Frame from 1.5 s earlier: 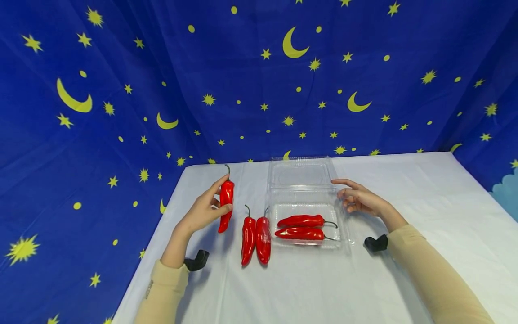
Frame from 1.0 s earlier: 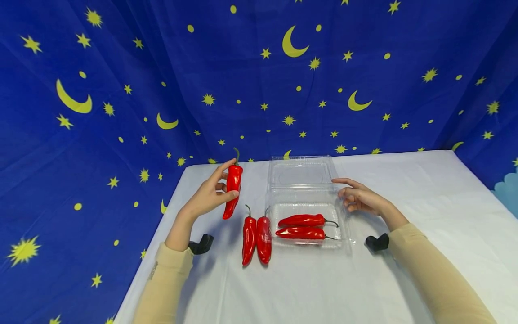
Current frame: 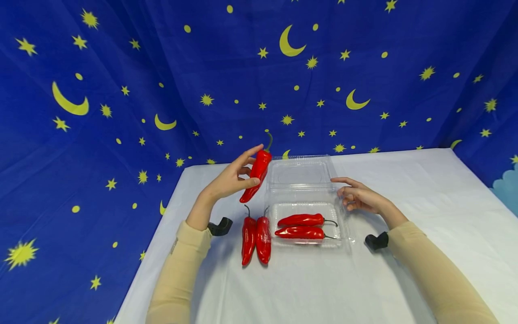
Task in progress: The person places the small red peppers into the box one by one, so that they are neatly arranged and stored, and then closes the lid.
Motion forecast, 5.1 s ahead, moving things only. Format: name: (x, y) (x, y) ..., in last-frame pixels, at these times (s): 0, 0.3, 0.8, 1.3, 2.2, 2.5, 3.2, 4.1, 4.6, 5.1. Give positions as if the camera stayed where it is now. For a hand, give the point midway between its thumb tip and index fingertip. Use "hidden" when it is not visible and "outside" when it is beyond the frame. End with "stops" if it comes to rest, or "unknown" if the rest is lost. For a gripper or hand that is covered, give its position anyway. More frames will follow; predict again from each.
red pepper: (257, 174) (267, 175) (284, 180) (298, 193) (302, 217) (303, 220) (303, 226) (303, 223) stops
left hand: (260, 163) (270, 166) (288, 175) (305, 190) (309, 221) (310, 223) (310, 228) (309, 222) (300, 199) (281, 180)

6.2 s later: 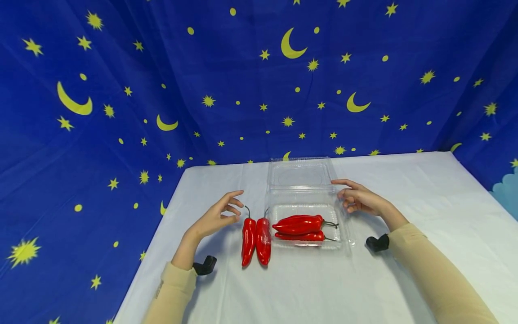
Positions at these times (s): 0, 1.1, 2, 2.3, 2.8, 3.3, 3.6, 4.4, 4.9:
red pepper: (248, 239) (248, 239) (245, 240) (244, 234) (233, 209) (243, 186) (255, 180) (289, 183) (298, 196)
left hand: (240, 205) (251, 228) (248, 229) (246, 225) (234, 201) (246, 179) (258, 175) (294, 182) (306, 198)

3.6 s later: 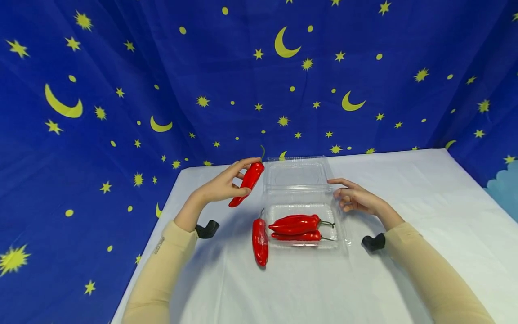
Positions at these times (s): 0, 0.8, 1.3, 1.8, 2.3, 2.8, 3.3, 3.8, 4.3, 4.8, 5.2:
red pepper: (248, 182) (283, 184) (294, 197) (296, 204) (297, 208) stops
left hand: (254, 175) (289, 182) (302, 198) (303, 207) (304, 210) (303, 209) (302, 210) (301, 203) (284, 182) (251, 174) (243, 197)

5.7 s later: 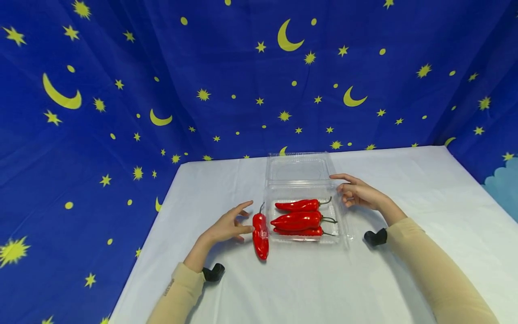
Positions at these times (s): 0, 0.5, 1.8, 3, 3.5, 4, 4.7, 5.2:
red pepper: (261, 236) (261, 236) (259, 236) (233, 204) (228, 184) (242, 174) (269, 169) (289, 180)
left hand: (251, 216) (259, 221) (262, 225) (234, 194) (227, 172) (242, 163) (270, 161) (290, 177)

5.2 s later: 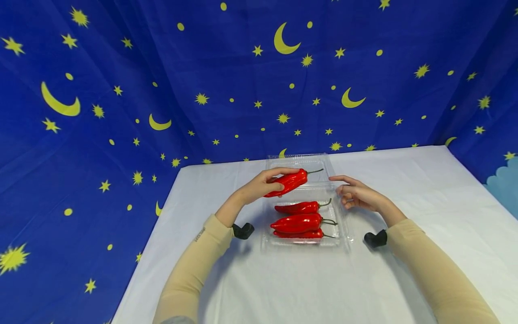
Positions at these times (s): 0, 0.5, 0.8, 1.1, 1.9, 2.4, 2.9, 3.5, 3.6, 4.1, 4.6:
red pepper: (287, 183) (294, 195) (295, 199) (297, 201) (300, 206) (300, 206) (299, 205) stops
left hand: (289, 179) (298, 193) (300, 196) (300, 199) (305, 206) (304, 207) (304, 205) (276, 174) (266, 172) (258, 185) (264, 187)

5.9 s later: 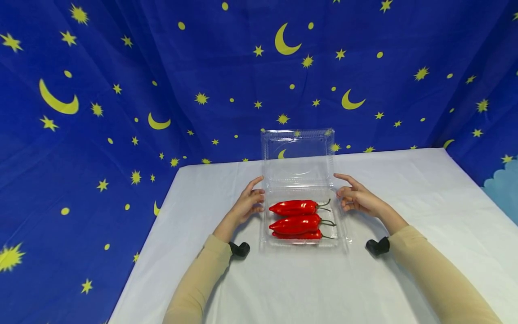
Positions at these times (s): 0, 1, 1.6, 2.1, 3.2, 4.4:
clear plastic box with hinged lid: (301, 196) (303, 200) (303, 211) (304, 214) stops
left hand: (261, 187) (262, 189) (260, 192) (261, 194) (260, 193) (261, 200)
right hand: (335, 183) (335, 186) (336, 189) (336, 190) (335, 190) (338, 195)

